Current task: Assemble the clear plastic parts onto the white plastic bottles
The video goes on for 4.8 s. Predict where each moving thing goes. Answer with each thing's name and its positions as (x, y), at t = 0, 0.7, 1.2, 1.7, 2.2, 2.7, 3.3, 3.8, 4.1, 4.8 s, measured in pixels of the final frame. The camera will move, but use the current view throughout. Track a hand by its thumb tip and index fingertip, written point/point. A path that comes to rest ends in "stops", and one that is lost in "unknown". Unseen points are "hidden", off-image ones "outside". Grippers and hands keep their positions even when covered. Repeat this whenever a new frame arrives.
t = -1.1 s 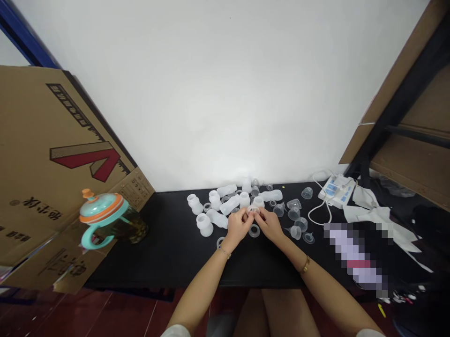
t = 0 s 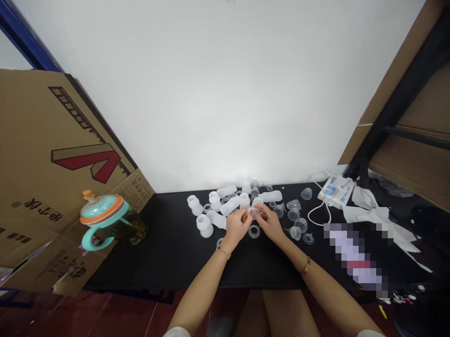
left hand: (250, 213)/(246, 222) (251, 213)/(250, 217) (251, 214)/(251, 214) (252, 213)/(250, 220) (252, 213)/(251, 220) (252, 213)/(250, 222) stops
right hand: (254, 212)/(253, 209) (255, 212)/(253, 207) (255, 213)/(254, 209) (253, 212)/(252, 214) (253, 213)/(253, 218) (254, 213)/(255, 219) stops

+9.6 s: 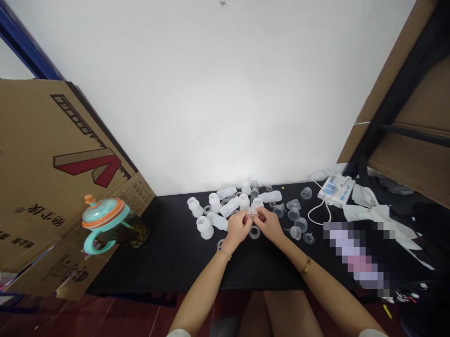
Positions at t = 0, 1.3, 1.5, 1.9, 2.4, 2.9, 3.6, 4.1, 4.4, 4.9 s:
clear plastic collar with nipple: (252, 213) (256, 219) (257, 215) (251, 212) (252, 214) (253, 216) (252, 215) (253, 216) (253, 215) (262, 203)
left hand: (250, 215)/(248, 223) (252, 221)/(250, 227) (251, 216)/(252, 218) (247, 213)/(249, 205) (248, 214)/(251, 207) (250, 214)/(253, 209) (254, 212)/(258, 221) (256, 214)/(259, 220) (255, 213)/(258, 214) (251, 208)/(250, 210)
right hand: (254, 215)/(256, 218) (254, 214)/(257, 221) (255, 213)/(255, 211) (252, 217)/(251, 207) (253, 215)/(250, 210) (253, 215)/(253, 214) (255, 217)/(248, 209) (255, 214)/(252, 212) (255, 214)/(252, 212) (265, 204)/(263, 205)

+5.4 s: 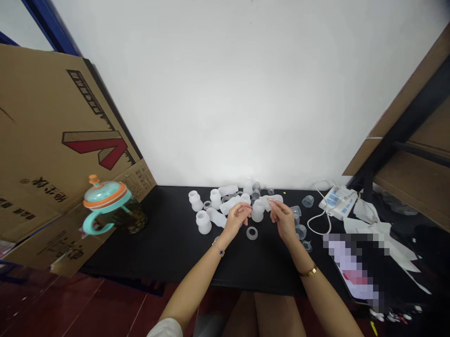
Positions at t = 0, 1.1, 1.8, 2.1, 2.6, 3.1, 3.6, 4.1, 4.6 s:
clear plastic collar with nipple: (266, 204) (268, 205) (269, 204) (254, 226) (254, 220) (258, 211) (261, 208) (265, 207) (265, 207)
white plastic bottle: (258, 212) (258, 213) (250, 208) (241, 202) (242, 204) (242, 205) (246, 208) (249, 209) (250, 210)
clear plastic ring: (252, 233) (252, 233) (252, 233) (252, 230) (253, 225) stops
left hand: (251, 208)/(251, 209) (258, 219)/(255, 206) (249, 208)/(246, 204) (234, 200)/(236, 202) (236, 201)/(239, 200) (238, 201)/(240, 199) (246, 205)/(245, 201) (249, 206)/(249, 204) (251, 208)/(249, 204)
right hand: (270, 204)/(267, 200) (273, 201)/(270, 202) (273, 200)/(267, 201) (254, 217)/(249, 225) (254, 211)/(252, 214) (259, 207)/(258, 208) (264, 204)/(264, 204) (268, 202)/(266, 204) (269, 201)/(266, 205)

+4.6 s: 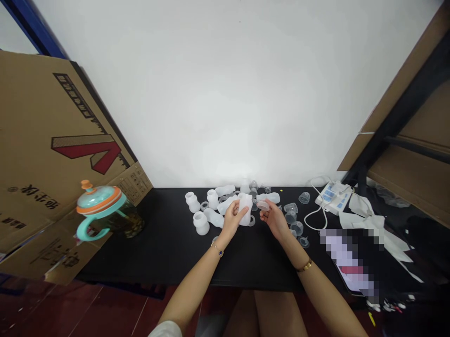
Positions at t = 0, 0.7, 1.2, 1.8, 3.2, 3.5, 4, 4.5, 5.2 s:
white plastic bottle: (245, 209) (246, 210) (248, 210) (248, 211) (251, 217) stops
left hand: (248, 207)/(246, 203) (251, 210)/(246, 202) (254, 215)/(248, 203) (255, 217)/(249, 204) (253, 212)/(256, 211) (251, 211)/(257, 211) (249, 209)/(255, 216) (253, 213)/(256, 209) (257, 217)/(255, 210)

